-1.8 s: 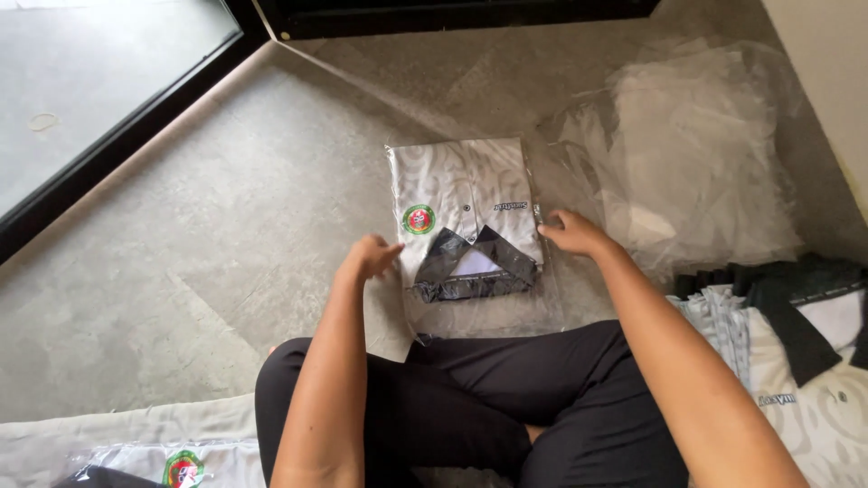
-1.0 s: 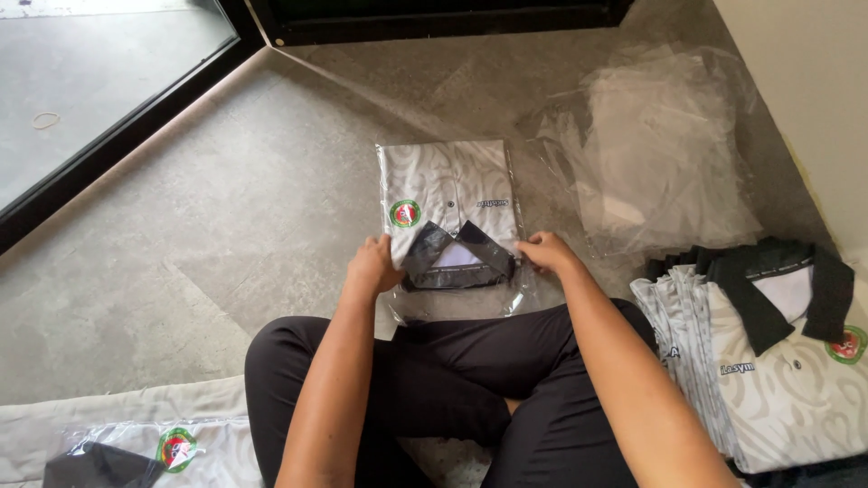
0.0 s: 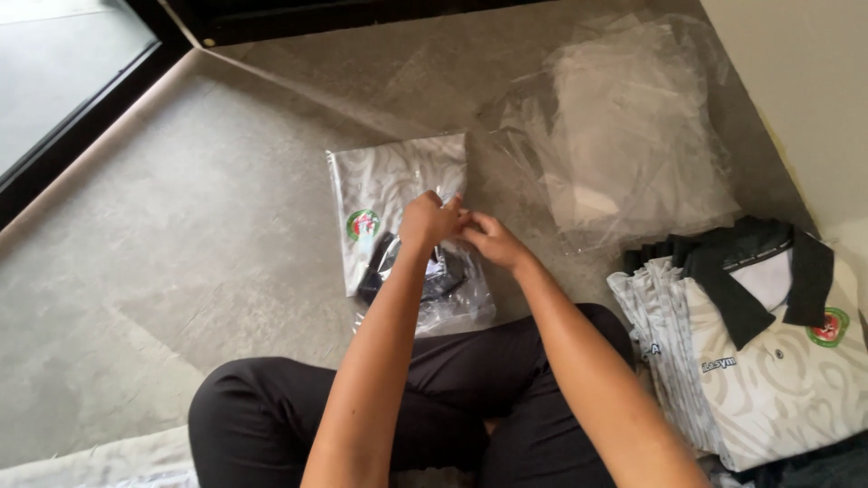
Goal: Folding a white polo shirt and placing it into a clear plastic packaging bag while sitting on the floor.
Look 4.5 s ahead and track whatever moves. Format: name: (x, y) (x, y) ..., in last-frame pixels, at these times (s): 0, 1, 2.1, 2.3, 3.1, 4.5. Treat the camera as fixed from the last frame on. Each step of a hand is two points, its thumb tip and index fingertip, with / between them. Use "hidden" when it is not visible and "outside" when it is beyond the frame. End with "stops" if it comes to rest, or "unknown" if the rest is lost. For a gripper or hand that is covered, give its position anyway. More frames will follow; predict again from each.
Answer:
white polo shirt in clear plastic bag: (404, 228) (440, 226) (335, 243) (338, 243) (388, 234) (397, 252)
left hand: (460, 200)/(440, 210) (475, 185)/(469, 188) (274, 237)/(255, 242) (281, 237)/(265, 242) (328, 243)/(308, 232) (345, 228)/(314, 208)
right hand: (454, 232)/(452, 229) (486, 207)/(488, 210) (457, 225)/(456, 231) (422, 250)/(426, 249) (442, 242)/(456, 206) (447, 182)/(466, 159)

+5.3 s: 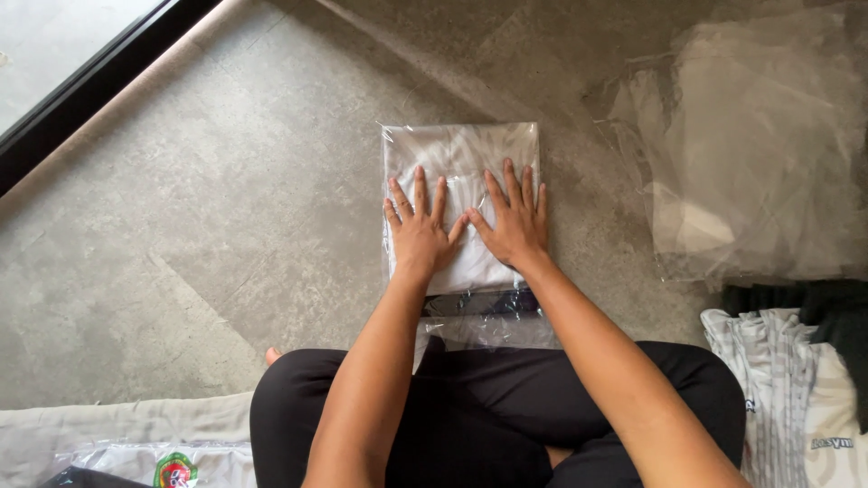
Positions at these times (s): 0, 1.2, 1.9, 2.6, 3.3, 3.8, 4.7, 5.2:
white polo shirt in clear plastic bag: (465, 228) (469, 223) (463, 220) (467, 206) (465, 199) (467, 183) (472, 189) (470, 195)
left hand: (469, 216)/(441, 181) (460, 169)/(427, 135) (379, 142)/(365, 126) (410, 273)/(389, 259) (408, 250)/(382, 237) (407, 255)/(383, 244) (456, 272)/(457, 270) (457, 255)/(460, 253)
right hand: (470, 212)/(488, 175) (466, 168)/(486, 130) (580, 117)/(552, 108) (529, 267)/(550, 243) (527, 249)/(551, 230) (539, 256)/(549, 248) (484, 342)/(483, 324) (451, 351)/(453, 302)

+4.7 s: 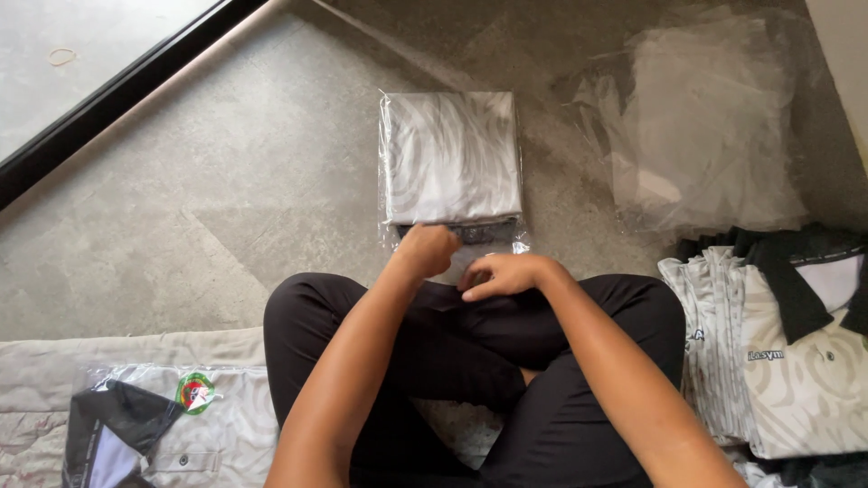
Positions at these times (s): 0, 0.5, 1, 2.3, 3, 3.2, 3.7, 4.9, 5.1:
left hand: (440, 253)/(442, 252) (439, 226)/(443, 226) (435, 248)/(440, 242) (448, 228)/(445, 226) (450, 239)/(449, 236) (450, 239)/(446, 236) (450, 241)/(443, 239) (454, 251)/(445, 248) (449, 244)/(442, 244)
right hand: (463, 297)/(463, 289) (434, 301)/(437, 270) (459, 299)/(457, 297) (434, 241)/(440, 203) (434, 232)/(429, 189) (435, 236)/(429, 191) (440, 241)/(447, 196) (441, 235)/(445, 191) (445, 253)/(450, 212)

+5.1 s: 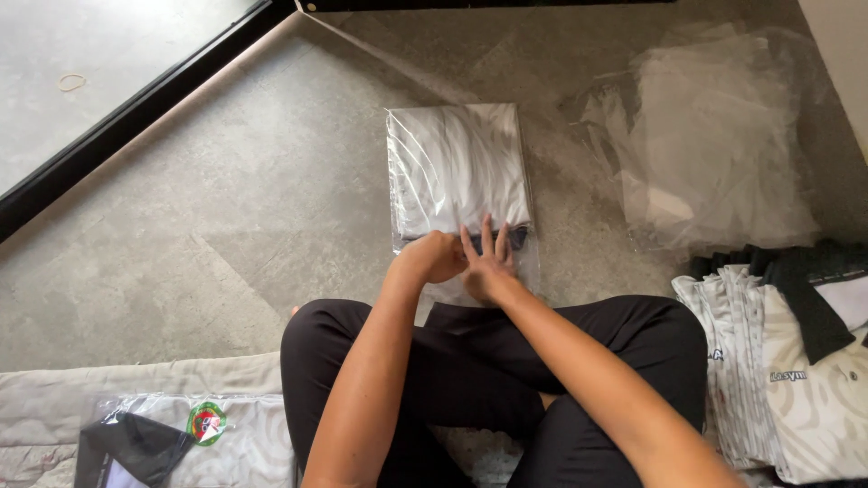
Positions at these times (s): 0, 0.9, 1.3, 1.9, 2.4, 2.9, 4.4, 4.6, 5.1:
white polo shirt in clear plastic bag: (458, 187) (455, 188) (455, 186) (457, 184) (461, 170) (460, 182) (463, 175) stops
left hand: (465, 263)/(456, 263) (451, 231)/(436, 203) (462, 246)/(437, 200) (462, 243)/(439, 197) (464, 230)/(442, 182) (462, 234)/(441, 188) (455, 281)/(443, 245) (417, 256)/(415, 237) (397, 249)/(400, 242)
right hand: (460, 271)/(465, 230) (482, 219)/(494, 191) (476, 224)/(493, 191) (469, 236)/(487, 190) (472, 222)/(491, 178) (496, 235)/(502, 192) (516, 258)/(511, 256) (518, 251)/(511, 248) (517, 280)/(512, 238)

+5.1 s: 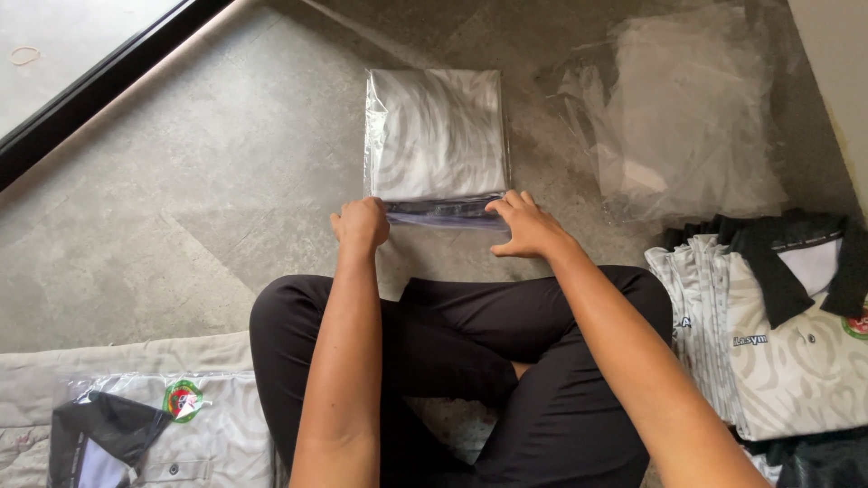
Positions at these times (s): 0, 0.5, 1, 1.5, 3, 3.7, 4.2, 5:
left hand: (376, 225)/(380, 219) (376, 226)/(381, 219) (375, 219)/(375, 209) (365, 217)/(365, 205) (360, 190)/(360, 189) (362, 194)/(363, 190) (364, 195)/(364, 193) (367, 196)/(371, 195)
right hand: (495, 254)/(491, 212) (508, 221)/(507, 228) (513, 207)/(514, 201) (510, 198)/(509, 199) (512, 189)/(514, 186) (515, 189)/(516, 185) (515, 191)/(517, 189) (516, 192)/(506, 187)

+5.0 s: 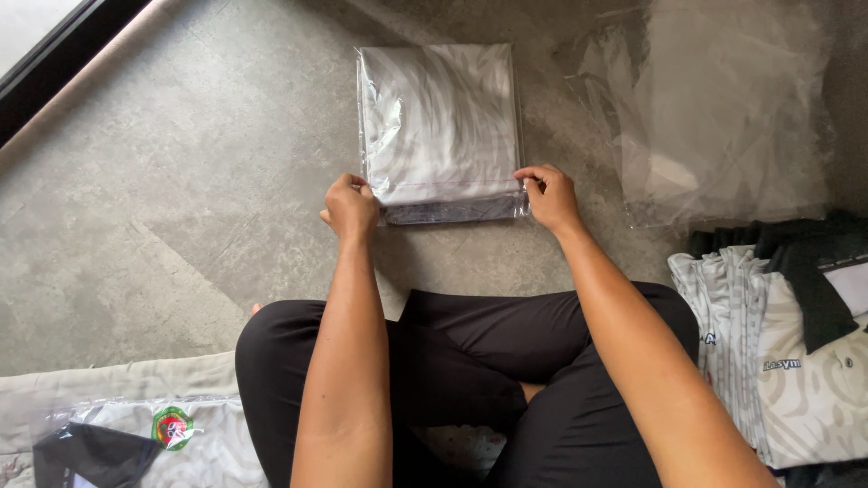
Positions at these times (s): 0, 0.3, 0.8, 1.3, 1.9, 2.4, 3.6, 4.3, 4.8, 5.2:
white polo shirt in clear plastic bag: (441, 134) (441, 134) (438, 133) (439, 132) (436, 132) (439, 133) (482, 128) (471, 129) (469, 168) (469, 201)
left hand: (362, 190)/(365, 188) (365, 187)/(367, 188) (364, 190)/(361, 184) (365, 189)/(370, 188) (370, 199)/(372, 191) (353, 208)/(372, 191) (414, 221)/(409, 189) (395, 161)/(392, 177) (382, 147)/(387, 169) (379, 172)/(379, 187)
right hand: (528, 183)/(516, 178) (528, 182)/(516, 178) (525, 181)/(517, 175) (525, 181)/(515, 177) (528, 195)/(511, 176) (524, 193)/(514, 176) (559, 165)/(553, 172) (558, 149)/(551, 164) (556, 153)/(550, 169) (550, 166)/(539, 177)

